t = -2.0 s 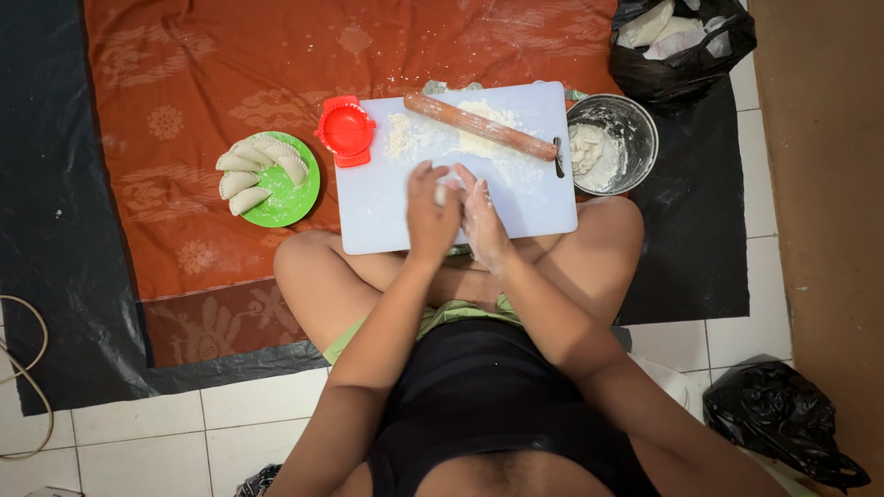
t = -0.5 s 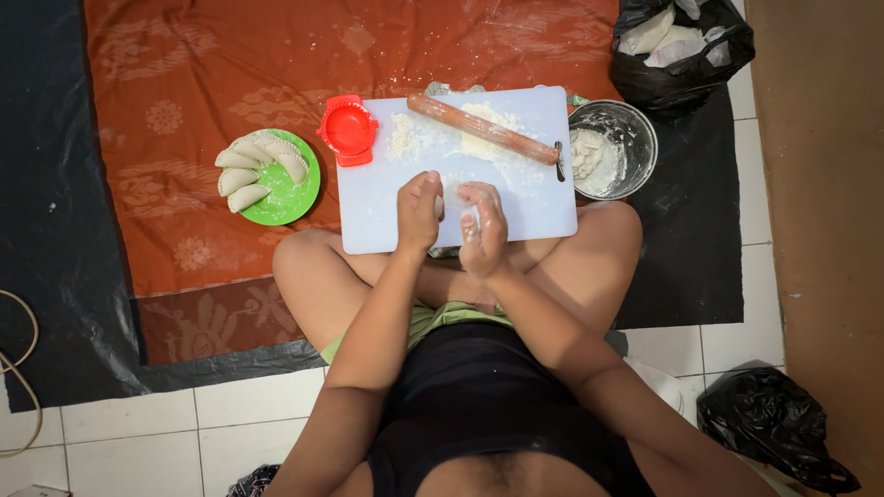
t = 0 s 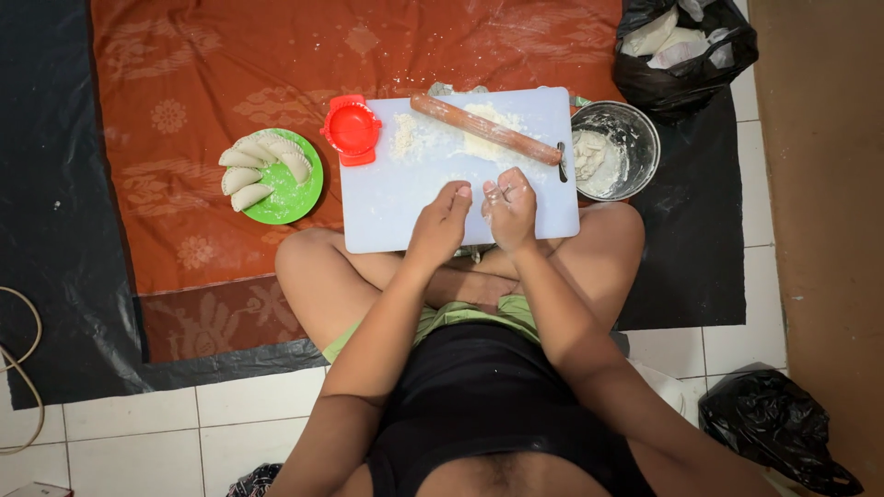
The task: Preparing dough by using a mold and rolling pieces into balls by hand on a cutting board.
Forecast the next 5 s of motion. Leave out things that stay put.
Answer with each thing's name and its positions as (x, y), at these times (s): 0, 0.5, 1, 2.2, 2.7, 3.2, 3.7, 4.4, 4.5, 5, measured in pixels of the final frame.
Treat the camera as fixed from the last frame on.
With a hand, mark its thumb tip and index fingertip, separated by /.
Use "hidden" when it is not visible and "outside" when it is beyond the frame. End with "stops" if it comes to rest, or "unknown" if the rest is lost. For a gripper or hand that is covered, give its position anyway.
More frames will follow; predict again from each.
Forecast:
small white dough ball: (489, 207) (422, 197) hidden (485, 197) (431, 190) (460, 200) (488, 209) (471, 202) (469, 201) (463, 188)
left hand: (465, 189)/(470, 187) (438, 176)/(445, 202) (453, 176)/(474, 186) (461, 176)/(472, 174) (437, 178)/(439, 168) (428, 168)/(436, 165) (460, 184)/(467, 174) (435, 166)/(442, 172) (438, 164)/(446, 163) (472, 181)/(473, 159)
right hand: (490, 182)/(498, 196) (497, 195)/(465, 177) (476, 180)/(482, 212) (479, 179)/(485, 201) (504, 186)/(473, 156) (460, 215)/(438, 191) (513, 167)/(483, 196) (464, 209)/(444, 191) (469, 192)/(450, 195) (495, 179)/(471, 157)

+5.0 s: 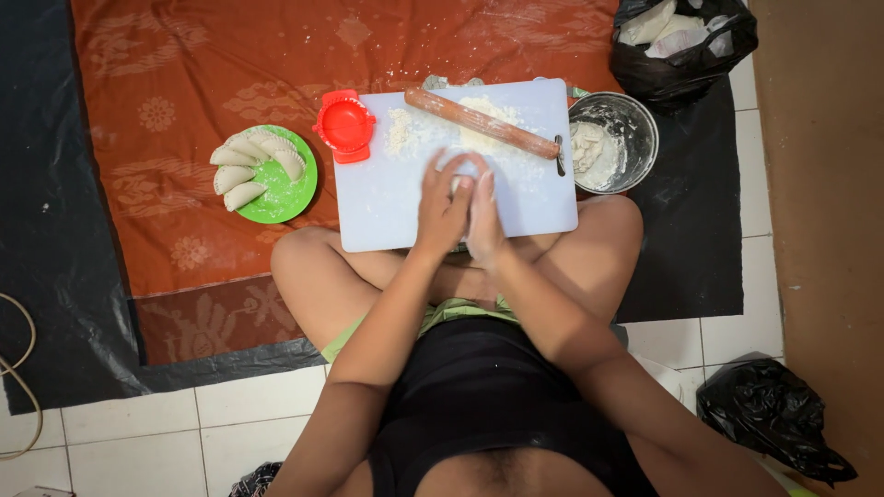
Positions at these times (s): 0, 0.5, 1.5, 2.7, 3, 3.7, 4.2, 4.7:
small white dough ball: (457, 185) (439, 193) (398, 180) (398, 179) (413, 182) (446, 190) (462, 195) (478, 201)
left hand: (466, 177)/(466, 155) (405, 165)/(440, 171) (417, 157)/(409, 170) (406, 155)/(409, 157) (422, 160)/(430, 186) (458, 182)/(452, 159) (419, 163)/(435, 188) (451, 179)/(456, 171)
right hand: (489, 175)/(465, 153) (459, 224)/(435, 183) (462, 204)/(435, 167) (481, 177)/(437, 166) (463, 208)/(435, 188) (488, 173)/(464, 167) (453, 228)/(430, 190) (494, 173)/(473, 198)

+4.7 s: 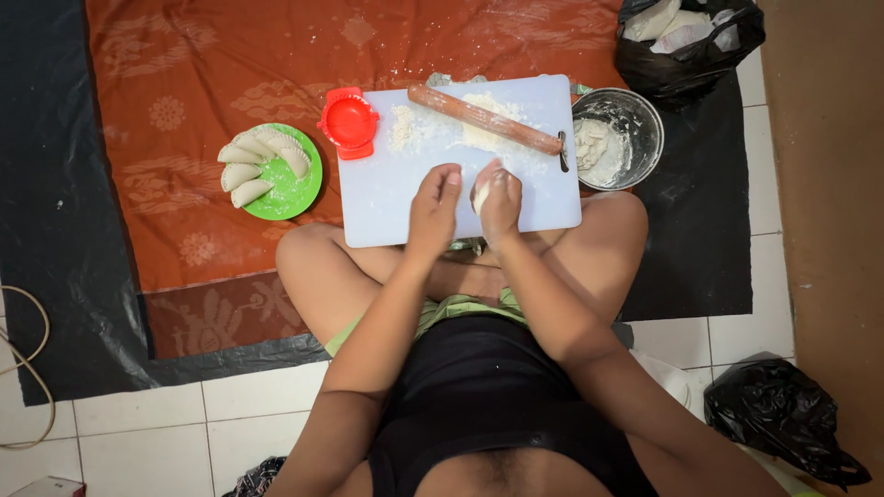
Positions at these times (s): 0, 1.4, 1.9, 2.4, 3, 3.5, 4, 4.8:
small white dough ball: (482, 197) (426, 184) (434, 206) (475, 196) (448, 207) (484, 209) (409, 187) (489, 189)
left hand: (455, 175)/(460, 168) (437, 173)/(431, 162) (410, 156)/(431, 168) (459, 180)/(458, 168) (415, 164)/(439, 171) (452, 175)/(457, 166) (429, 164)/(416, 175) (448, 175)/(462, 167)
right hand: (498, 170)/(477, 194) (479, 176)/(447, 152) (459, 212)/(435, 179) (491, 157)/(475, 177) (449, 223)/(434, 193) (484, 180)/(483, 209) (497, 192)/(452, 186) (464, 172)/(483, 198)

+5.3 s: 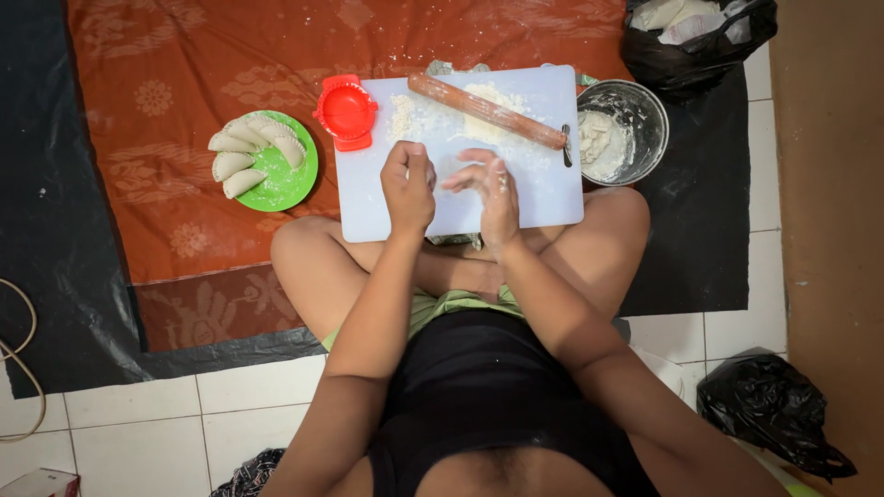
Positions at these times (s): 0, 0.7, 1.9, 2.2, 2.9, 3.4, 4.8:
small white dough ball: (491, 179) (491, 179) (482, 187) (451, 175) (483, 188) (438, 175) (433, 193)
left hand: (416, 146)/(430, 169) (437, 163)/(455, 162) (453, 162)/(449, 160) (461, 164)/(455, 147) (465, 157)/(462, 142) (447, 169)/(446, 147) (420, 161)/(435, 188)
right hand: (505, 161)/(457, 157) (467, 165)/(496, 170) (483, 156)/(483, 171) (494, 164)/(461, 140) (511, 165)/(477, 172) (498, 175)/(460, 147) (495, 190)/(463, 180)

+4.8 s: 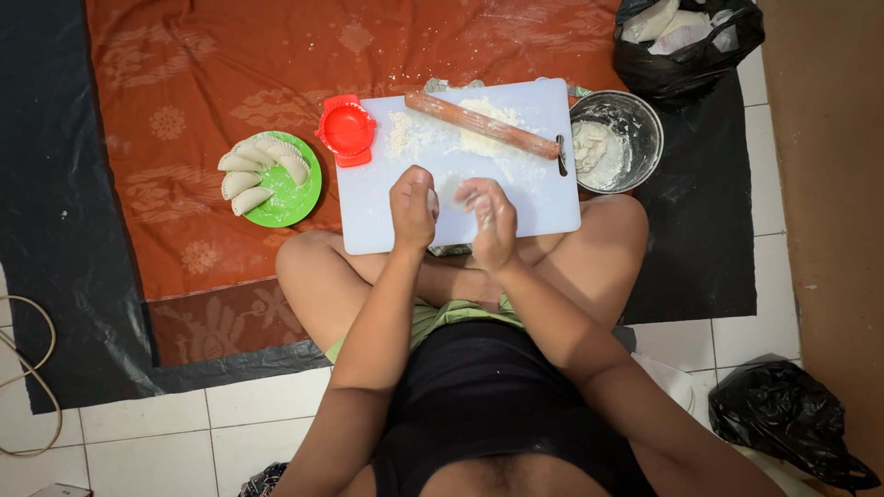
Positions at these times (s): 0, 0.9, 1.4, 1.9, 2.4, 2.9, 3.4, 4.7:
small white dough ball: (431, 202) (437, 186) (455, 205) (471, 194) (415, 195) (491, 204) (421, 186) (437, 197)
left hand: (418, 171)/(433, 197) (449, 173)/(441, 159) (430, 163)/(451, 162) (451, 184)/(450, 168) (434, 171)/(436, 199) (462, 188)/(461, 188) (428, 180)/(430, 169) (420, 163)/(439, 176)
right hand: (490, 198)/(460, 188) (489, 199)/(472, 164) (458, 220)/(447, 182) (493, 170)/(487, 163) (472, 218)/(457, 178) (475, 186)/(481, 210) (481, 192)/(457, 165) (481, 197)/(455, 175)

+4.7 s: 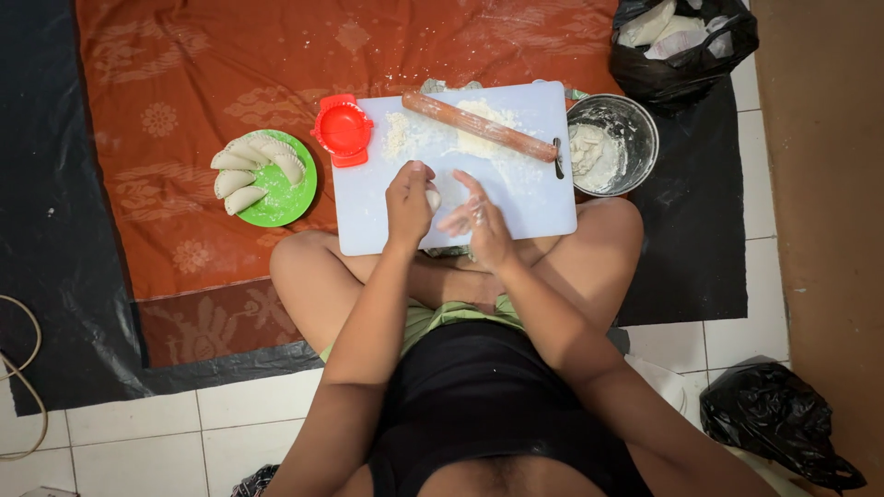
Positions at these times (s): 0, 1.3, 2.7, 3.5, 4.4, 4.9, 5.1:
small white dough ball: (432, 197) (420, 192) hidden (429, 191) (485, 194) (412, 187) (457, 193)
left hand: (415, 163)/(435, 177) (436, 172)/(442, 200) (454, 171)/(458, 167) (437, 176)/(443, 184) (463, 189)/(467, 170) (430, 165)/(434, 182) (442, 158)/(445, 153)
right hand: (477, 197)/(451, 175) (475, 192)/(454, 193) (463, 200)/(461, 201) (491, 186)/(468, 163) (506, 155)/(490, 159) (478, 206)/(455, 178) (467, 198)/(448, 173)

